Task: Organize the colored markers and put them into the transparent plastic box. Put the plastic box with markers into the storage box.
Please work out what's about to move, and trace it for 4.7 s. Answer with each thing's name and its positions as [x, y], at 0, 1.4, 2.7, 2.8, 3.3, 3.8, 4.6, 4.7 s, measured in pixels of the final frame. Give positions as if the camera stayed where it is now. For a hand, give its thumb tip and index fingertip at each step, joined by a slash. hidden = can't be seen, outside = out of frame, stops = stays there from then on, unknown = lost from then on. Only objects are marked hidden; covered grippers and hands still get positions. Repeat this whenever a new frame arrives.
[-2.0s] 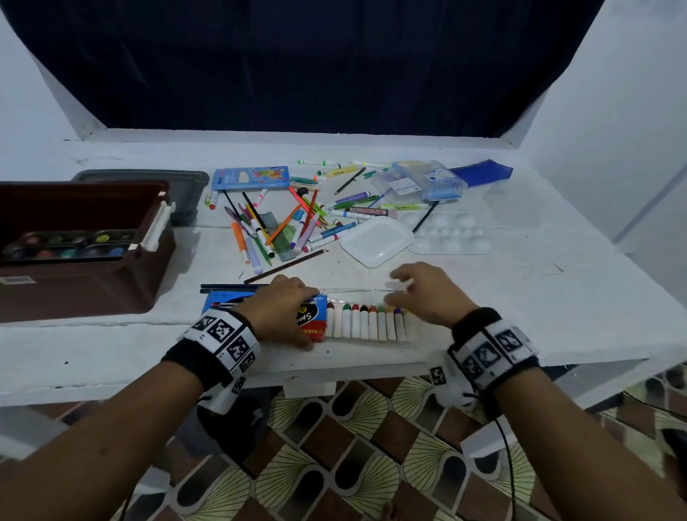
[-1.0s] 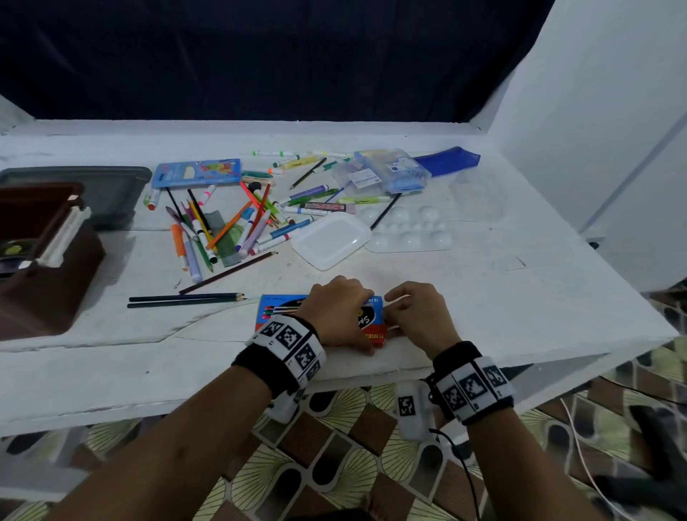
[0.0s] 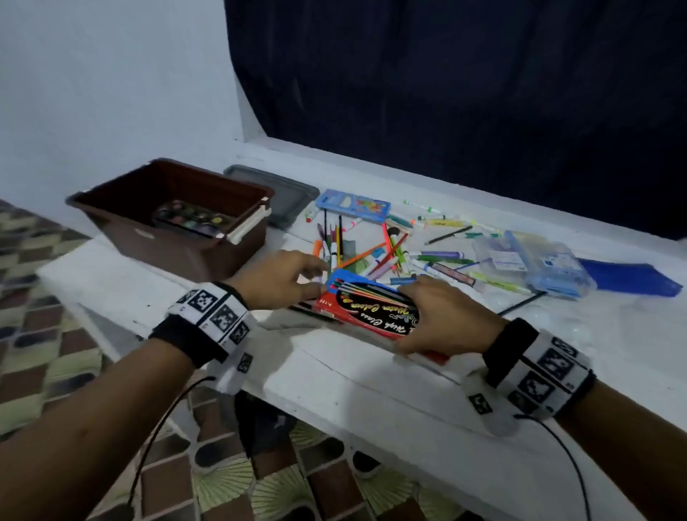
red and blue watercolor box: [378, 313] [197, 220] [200, 213] stops
transparent plastic box: [649, 329] [649, 329] [649, 329] [649, 329] [649, 329] [664, 333] [653, 350] [660, 353]
white plastic lid: [437, 304] [437, 304] [437, 304] [437, 304] [449, 306] [453, 297] stops
white paint palette: [553, 325] [553, 325] [553, 325] [553, 325] [535, 322] [531, 351] stops
left hand: [325, 289]/[328, 270] [97, 199]/[111, 186] [345, 221]/[352, 213] [384, 254]/[394, 241] [429, 325]/[434, 302] [449, 329]/[442, 300] [451, 325]/[442, 300] [453, 323]/[444, 296]
right hand: [389, 346]/[395, 311] [164, 220]/[173, 201] [369, 254]/[377, 260] [410, 287]/[421, 287] [499, 357]/[504, 341] [611, 345]/[647, 318] [655, 347]/outside [663, 347]/outside

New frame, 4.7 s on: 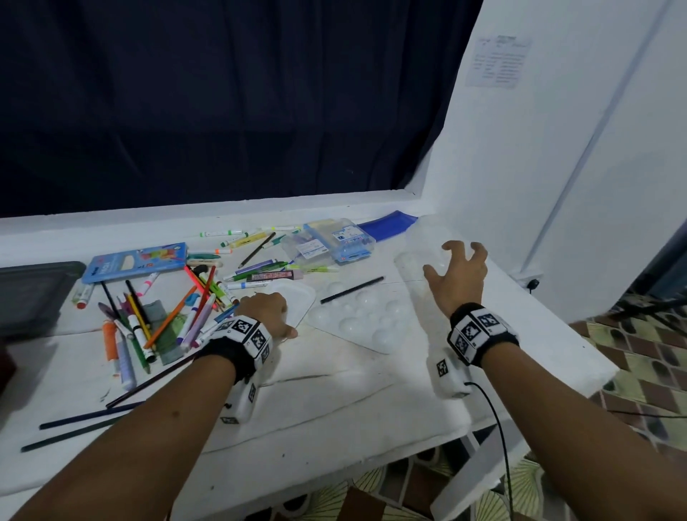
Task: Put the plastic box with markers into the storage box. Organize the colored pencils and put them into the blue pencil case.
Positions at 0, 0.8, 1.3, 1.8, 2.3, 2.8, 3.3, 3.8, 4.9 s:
transparent plastic box: [427, 272] [324, 342] [287, 371] [277, 366] stops
lilac highlighter: [196, 324] [196, 324] [196, 324] [196, 324] [196, 324] [197, 311] [195, 297] [229, 283] [288, 355]
blue highlighter: [235, 310] [235, 310] [235, 310] [235, 310] [235, 310] [232, 311] [229, 303] [289, 284] [349, 304]
left hand: [300, 328]/[282, 309] [268, 330]/[270, 338] [231, 374]/[232, 374] [209, 360]/[213, 365] [192, 330]/[182, 338] [198, 318]/[174, 328] [159, 300]/[179, 302] [203, 297]/[214, 297] [266, 354]/[261, 353]
right hand: [426, 268]/[443, 251] [364, 307]/[354, 340] [330, 341]/[330, 347] [328, 320]/[330, 325] [239, 290]/[243, 291] [248, 298]/[243, 297] [251, 292]/[257, 291] [315, 284]/[312, 284] [374, 308]/[371, 308]

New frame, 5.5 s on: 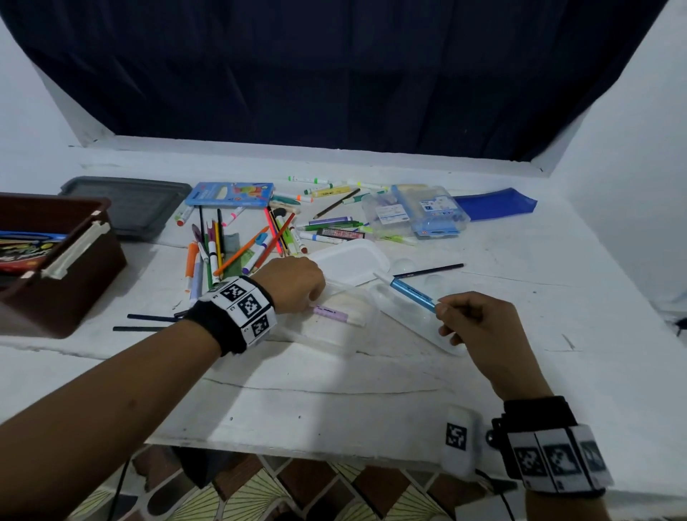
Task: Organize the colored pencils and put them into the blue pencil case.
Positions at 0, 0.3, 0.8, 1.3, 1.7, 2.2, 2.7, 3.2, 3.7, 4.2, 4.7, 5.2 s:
blue highlighter: [410, 292] [404, 301] [372, 264] [330, 307] [319, 313] [323, 315] stops
pink highlighter: hidden hidden hidden hidden hidden hidden hidden hidden hidden [214, 230] [194, 226] [239, 215]
left hand: [311, 305]/[314, 298] [309, 305]/[307, 299] [293, 287]/[294, 271] [287, 291]/[281, 300] [284, 288]/[280, 297] [286, 293]/[282, 296] [285, 286]/[279, 301] [189, 272]/[198, 280] [196, 267]/[175, 263] [186, 275]/[175, 268] [184, 273]/[171, 266] [189, 266]/[174, 264]
right hand: [440, 306]/[436, 307] [433, 312]/[433, 309] [386, 255]/[388, 232] [318, 289]/[304, 286] [304, 296]/[297, 302] [310, 314]/[313, 304] [308, 313]/[311, 306] [244, 253]/[252, 257] [209, 246]/[205, 247] [240, 227]/[243, 230] [208, 234]/[216, 223] [263, 222]/[261, 228]

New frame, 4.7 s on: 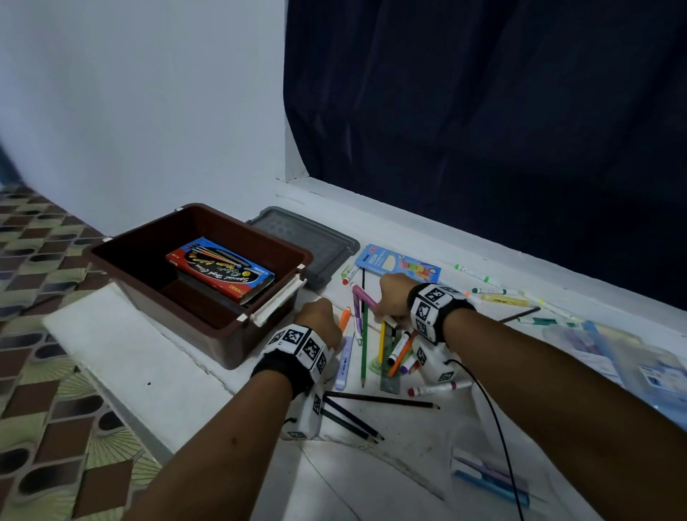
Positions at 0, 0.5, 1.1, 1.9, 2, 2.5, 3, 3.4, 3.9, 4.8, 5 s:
transparent plastic box: [496, 475] [496, 475] [496, 475] [496, 475] [496, 475] [496, 475] [496, 475] [496, 484] stops
orange highlighter: [343, 320] [354, 320] [505, 418] [504, 517] [502, 515] [501, 508] [498, 502] stops
pink highlighter: [365, 298] [431, 319] [573, 467] [571, 483] [570, 483] [571, 484] [564, 480] [503, 510] [484, 514] [501, 518] [501, 518]
left hand: [338, 341]/[328, 327] [350, 341]/[335, 331] [510, 407]/[497, 402] [505, 498]/[478, 469] [504, 505]/[482, 472] [485, 489]/[485, 476] [484, 450]/[485, 433] [464, 432]/[461, 416] [463, 436]/[455, 429] [372, 351]/[359, 347] [359, 361]/[346, 333]
right hand: [375, 312]/[390, 306] [458, 341]/[456, 348] outside/[586, 516] outside outside outside outside outside/[532, 509] [511, 516]/outside [500, 446]/[503, 444] [472, 380]/[481, 388]

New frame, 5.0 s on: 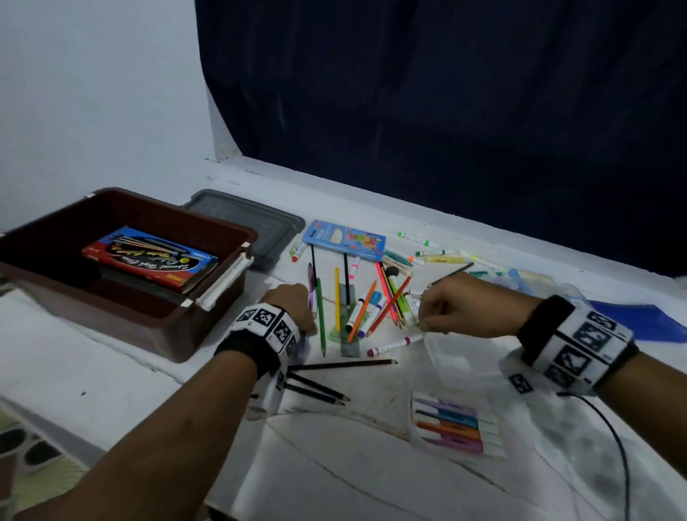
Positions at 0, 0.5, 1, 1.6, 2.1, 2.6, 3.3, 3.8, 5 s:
pale lavender highlighter: [303, 344] [300, 338] [298, 334] [312, 308] [388, 280] [398, 283] [415, 288] [470, 367] [476, 402]
purple highlighter: [446, 293] [446, 293] [446, 293] [446, 293] [446, 293] [442, 290] [478, 268] [541, 403] [537, 393]
blue pencil case: [345, 240] [325, 233] [363, 239] [412, 265] [460, 275] stops
red colored pencil: [388, 306] [388, 306] [388, 306] [395, 315] [424, 317] stops
left hand: [315, 331]/[298, 307] [315, 324]/[288, 309] [313, 325]/[289, 312] [327, 290]/[310, 285] [385, 289]/[372, 288] [390, 279]/[413, 284] [425, 288]/[417, 267] [474, 360]/[476, 327] [459, 384]/[457, 377]
right hand: [419, 327]/[428, 331] [332, 251]/[329, 251] [353, 262]/[354, 257] [413, 299]/[401, 285] [478, 292]/[486, 298] [460, 292]/[448, 286] [486, 290]/[484, 292] [530, 427]/[541, 412] [531, 420]/[532, 400]

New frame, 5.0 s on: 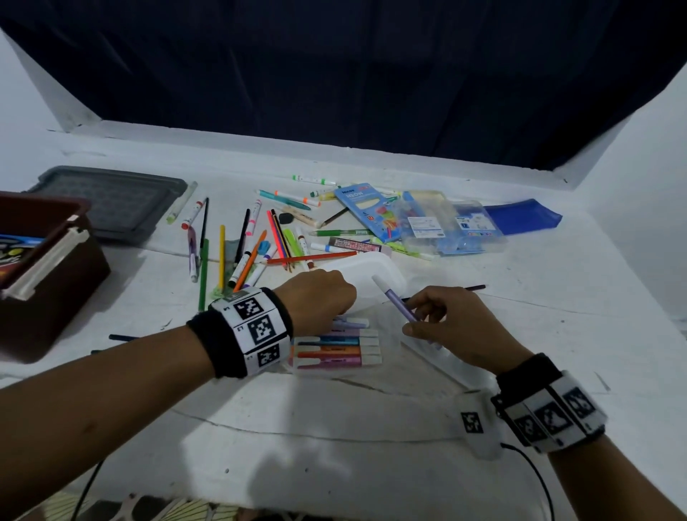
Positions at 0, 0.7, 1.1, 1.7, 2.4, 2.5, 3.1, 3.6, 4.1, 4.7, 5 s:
transparent plastic box: [338, 346] [338, 346] [338, 346] [331, 334] [338, 335] [338, 335] [338, 335] [340, 345] stops
pale lavender highlighter: [346, 323] [353, 327] [325, 331] stops
purple highlighter: [397, 302] [401, 307] [373, 306] [324, 321] [334, 322] [335, 322] [331, 321] [327, 327] [320, 325] stops
left hand: [336, 311]/[338, 306] [346, 312]/[346, 304] [307, 292]/[306, 286] [290, 298]/[280, 315] [289, 315]/[290, 316] [289, 316]/[290, 316] [290, 316]/[290, 317] stops
right hand: [402, 328]/[403, 309] [405, 331]/[409, 313] [389, 322]/[384, 310] [352, 334]/[347, 322] [358, 330]/[350, 314] [359, 327]/[353, 315] [352, 326]/[351, 318] [336, 318]/[340, 322] [335, 319]/[336, 319] [338, 332]/[334, 326] [331, 328]/[330, 319]

